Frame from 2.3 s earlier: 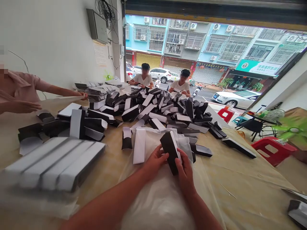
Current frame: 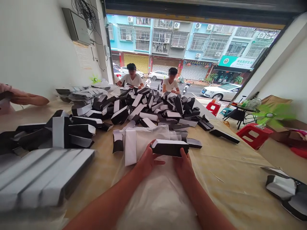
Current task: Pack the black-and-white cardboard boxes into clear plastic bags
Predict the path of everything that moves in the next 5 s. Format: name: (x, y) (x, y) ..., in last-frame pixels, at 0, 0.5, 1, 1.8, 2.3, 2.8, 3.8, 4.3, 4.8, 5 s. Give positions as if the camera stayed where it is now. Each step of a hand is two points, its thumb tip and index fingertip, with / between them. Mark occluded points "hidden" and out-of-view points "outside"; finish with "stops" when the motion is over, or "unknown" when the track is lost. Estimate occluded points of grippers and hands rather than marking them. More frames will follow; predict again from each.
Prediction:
black-and-white cardboard box: (170, 148) (163, 149) (163, 150) (164, 147) (165, 146) (169, 145) (180, 139) (175, 142) (188, 136) (191, 133)
clear plastic bag: (156, 185) (156, 185) (156, 185) (156, 185) (153, 181) (154, 181) (154, 177) (148, 177) (160, 177) (159, 174)
left hand: (152, 146)/(157, 139) (158, 149)/(155, 144) (159, 150)/(157, 145) (155, 146)/(154, 143) (145, 139)/(149, 141) (164, 163)/(156, 145) (166, 166)/(161, 150) (168, 214)/(166, 178) (167, 198)/(164, 168) (165, 181)/(162, 158)
right hand: (181, 147)/(181, 143) (180, 149)/(179, 141) (178, 150)/(176, 143) (168, 152)/(173, 145) (169, 150)/(174, 145) (173, 149)/(178, 144) (184, 144)/(189, 141) (176, 149)/(183, 142) (188, 139)/(196, 137) (191, 137)/(199, 135)

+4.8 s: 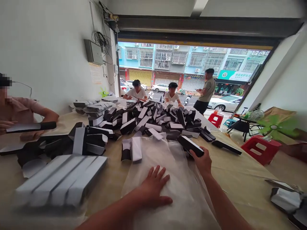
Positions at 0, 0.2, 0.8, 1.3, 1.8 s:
black-and-white cardboard box: (190, 146) (193, 143) (179, 160) (176, 160) (181, 156)
clear plastic bag: (166, 185) (165, 183) (159, 186) (160, 187) (164, 190)
left hand: (173, 204)/(170, 176) (171, 189)/(167, 167) (157, 190)/(158, 190) (158, 185)/(160, 185) (161, 180)/(162, 178)
right hand: (191, 149)/(199, 147) (193, 147)/(201, 145) (182, 168)/(188, 159) (180, 172)/(185, 163) (188, 168)/(194, 162)

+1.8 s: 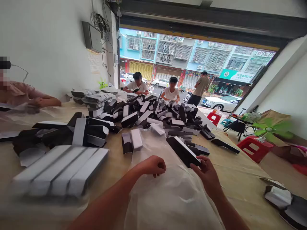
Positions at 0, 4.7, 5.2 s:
black-and-white cardboard box: (183, 152) (143, 140) (143, 140)
clear plastic bag: (166, 183) (161, 160) (159, 166)
left hand: (162, 174)/(164, 172) (166, 169)/(168, 170) (166, 183)/(168, 188)
right hand: (190, 164)/(196, 158) (162, 191)/(156, 180) (163, 163)/(159, 153)

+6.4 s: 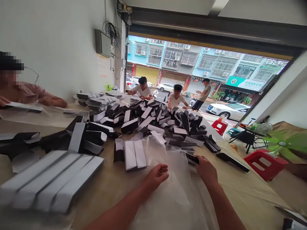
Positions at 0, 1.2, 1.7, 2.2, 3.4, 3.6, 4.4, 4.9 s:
clear plastic bag: (166, 188) hidden hidden (158, 196) stops
black-and-white cardboard box half: (158, 137) (159, 138) (160, 137) (155, 142) (175, 160) (176, 161) (172, 165) (173, 163)
black-and-white cardboard box half: (192, 158) (170, 154) (168, 154) (165, 181) (161, 163) stops
right hand: (198, 162)/(193, 157) (167, 145)/(164, 140) (163, 142)/(164, 138) (166, 148)/(163, 149) (185, 170)/(178, 169) (184, 172)/(178, 169) (177, 182)/(174, 167) (175, 182)/(171, 169)

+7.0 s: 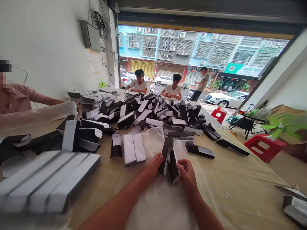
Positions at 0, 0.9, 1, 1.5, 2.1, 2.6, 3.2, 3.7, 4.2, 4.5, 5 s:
black-and-white cardboard box half: (174, 165) (175, 156) (174, 156) (176, 153) (180, 152) (177, 150) (174, 150) (172, 149) (172, 150) (173, 149) (174, 154)
black-and-white cardboard box half: (166, 155) (167, 156) (167, 155) (169, 152) (175, 152) (174, 151) (172, 151) (172, 151) (172, 151) (172, 151) (172, 155)
left hand: (163, 155)/(168, 154) (164, 155)/(168, 153) (164, 155)/(166, 152) (165, 156)/(165, 158) (169, 164)/(169, 157) (169, 165)/(170, 156) (168, 164)/(168, 154) stops
right hand: (177, 162)/(180, 162) (180, 162)/(178, 164) (179, 162)/(178, 163) (178, 162)/(178, 160) (182, 161)/(181, 158) (178, 162)/(178, 156) (176, 164)/(177, 156) (173, 166)/(176, 155) (174, 166)/(176, 156) (175, 165)/(177, 156) (174, 165)/(178, 154)

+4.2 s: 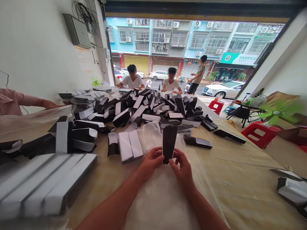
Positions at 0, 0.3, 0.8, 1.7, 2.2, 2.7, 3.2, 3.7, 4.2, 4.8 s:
black-and-white cardboard box half: (169, 144) (169, 143) (170, 148) (168, 148) (167, 159) (168, 147) (168, 147) (168, 148) (164, 152) (163, 152)
black-and-white cardboard box half: (168, 144) (169, 144) (169, 149) (167, 149) (166, 158) (167, 147) (168, 147) (168, 148) (164, 152) (163, 152)
left hand: (164, 156)/(164, 149) (164, 156)/(164, 149) (165, 155)/(164, 148) (163, 154)/(163, 148) (160, 149)/(165, 152) (162, 152)/(163, 149) (164, 154)/(162, 150) stops
right hand: (171, 159)/(173, 149) (172, 158)/(174, 149) (171, 158)/(175, 147) (171, 158)/(172, 148) (180, 160)/(179, 145) (169, 158)/(174, 146) (174, 156)/(173, 148) (175, 156)/(173, 149) (171, 158)/(169, 151) (169, 159)/(168, 151)

